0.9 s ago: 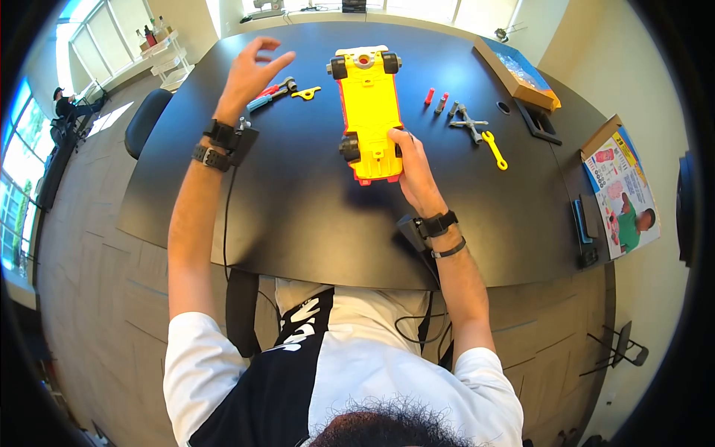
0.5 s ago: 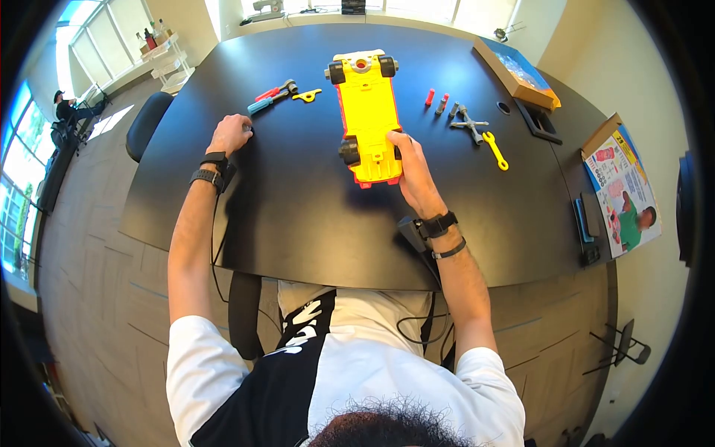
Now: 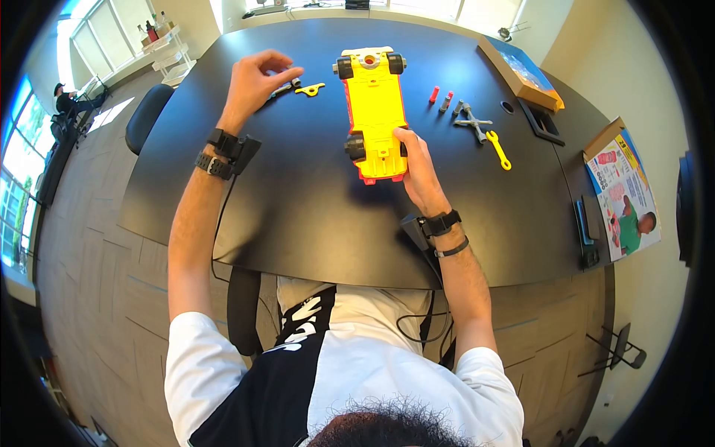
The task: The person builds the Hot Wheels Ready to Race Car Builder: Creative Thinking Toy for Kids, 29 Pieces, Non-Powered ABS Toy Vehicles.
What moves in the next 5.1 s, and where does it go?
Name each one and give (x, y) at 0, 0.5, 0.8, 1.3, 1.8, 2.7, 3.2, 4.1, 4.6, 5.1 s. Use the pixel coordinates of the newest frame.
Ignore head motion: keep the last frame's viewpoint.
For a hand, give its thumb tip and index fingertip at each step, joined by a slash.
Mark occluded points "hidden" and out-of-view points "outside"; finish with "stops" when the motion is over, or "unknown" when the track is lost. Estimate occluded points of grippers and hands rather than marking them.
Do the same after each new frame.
red toy car with yellow underside: (375, 115) (373, 115) (375, 115) (372, 114) (375, 113) (375, 112) (377, 113) (366, 112) (360, 84) (369, 93)
gray plastic screw: (285, 98) (370, 53) (371, 58) (366, 56) (370, 55) (372, 53) (374, 55) hidden hidden hidden
left hand: (298, 69)/(289, 64) (364, 52)/(364, 39) (364, 63)/(366, 40) (367, 66)/(354, 21) (363, 58)/(344, 16) (375, 62)/(364, 37) (374, 62)/(372, 43) (346, 98)/(360, 99) (338, 79)/(349, 76) (344, 80)/(352, 84)
right hand: (397, 127)/(381, 126) (396, 127)/(380, 126) (396, 127)/(381, 126) (394, 129)/(379, 125) (395, 129)/(381, 124) (395, 130)/(383, 121) (396, 132)/(387, 122) (392, 107)/(422, 64) (385, 118)/(380, 109) (391, 100)/(389, 87)

